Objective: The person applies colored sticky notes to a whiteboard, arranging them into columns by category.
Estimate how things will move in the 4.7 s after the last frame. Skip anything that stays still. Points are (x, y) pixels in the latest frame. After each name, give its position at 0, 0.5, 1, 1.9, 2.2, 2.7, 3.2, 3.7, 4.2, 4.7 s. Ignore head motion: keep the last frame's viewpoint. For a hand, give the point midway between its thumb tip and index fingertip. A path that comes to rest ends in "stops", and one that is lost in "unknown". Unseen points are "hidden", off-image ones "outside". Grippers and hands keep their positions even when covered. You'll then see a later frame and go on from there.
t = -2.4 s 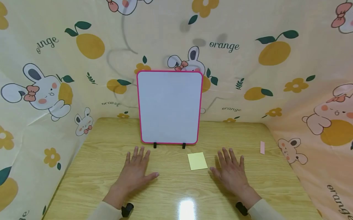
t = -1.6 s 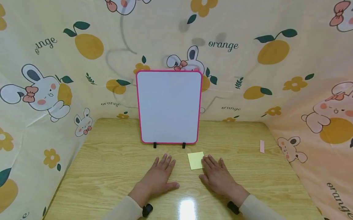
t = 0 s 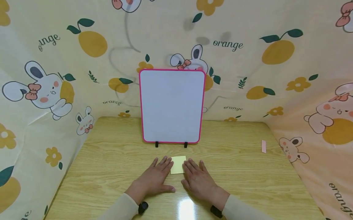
yellow sticky note pad: (178, 164) (175, 164) (173, 163) (172, 162) (172, 162) (172, 162) (172, 163) (171, 165) stops
left hand: (177, 175) (173, 173) (171, 172) unknown
right hand: (186, 172) (183, 171) (181, 170) (180, 169) (181, 169) (180, 168) (181, 167) (182, 166) (183, 163) (183, 162)

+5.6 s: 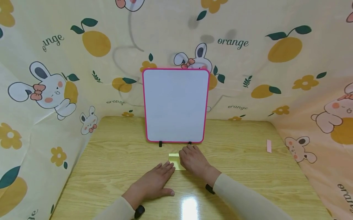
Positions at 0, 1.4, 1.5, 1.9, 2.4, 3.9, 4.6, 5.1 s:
yellow sticky note: (174, 155) (174, 150) (174, 150) (174, 149) (173, 148) (173, 108) (163, 96) (162, 95)
right hand: (186, 158) (185, 146) (185, 146) (186, 144) (185, 142) (184, 112) (173, 100) (172, 98)

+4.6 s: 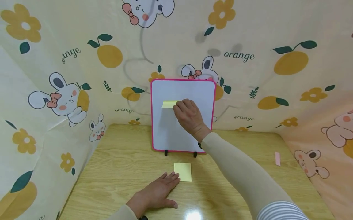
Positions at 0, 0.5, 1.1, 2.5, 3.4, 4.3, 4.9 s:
left hand: (183, 191) (183, 191) (182, 191) (182, 191) (182, 191) (174, 154) (174, 114)

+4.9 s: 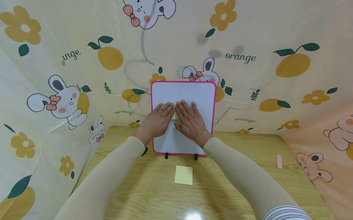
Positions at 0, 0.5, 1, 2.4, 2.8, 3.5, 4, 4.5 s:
left hand: (175, 116) (168, 114) (167, 114) (168, 115) (166, 114) (169, 121) (169, 127) (169, 145)
right hand: (179, 115) (180, 116) (173, 114) (179, 115) (176, 114) (180, 123) (182, 127) (194, 141)

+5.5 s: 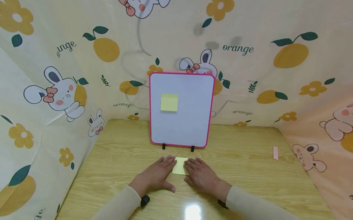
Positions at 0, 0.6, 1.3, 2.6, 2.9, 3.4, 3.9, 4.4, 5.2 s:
yellow sticky note pad: (180, 166) (181, 170) (181, 170) (181, 170) (180, 173) stops

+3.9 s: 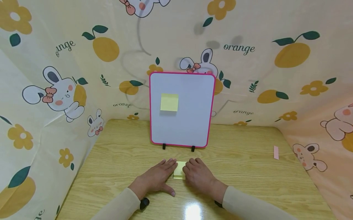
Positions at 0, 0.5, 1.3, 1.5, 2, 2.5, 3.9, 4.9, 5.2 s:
yellow sticky note: (180, 169) (180, 166) (179, 165) (179, 165) (179, 164) (179, 164) (181, 156) (181, 137) (171, 127)
left hand: (180, 178) (180, 178) (175, 177) (176, 181) (182, 189) (182, 191) stops
right hand: (191, 173) (192, 171) (192, 168) (192, 167) (193, 167) (192, 167) (194, 152) (193, 138) (183, 131)

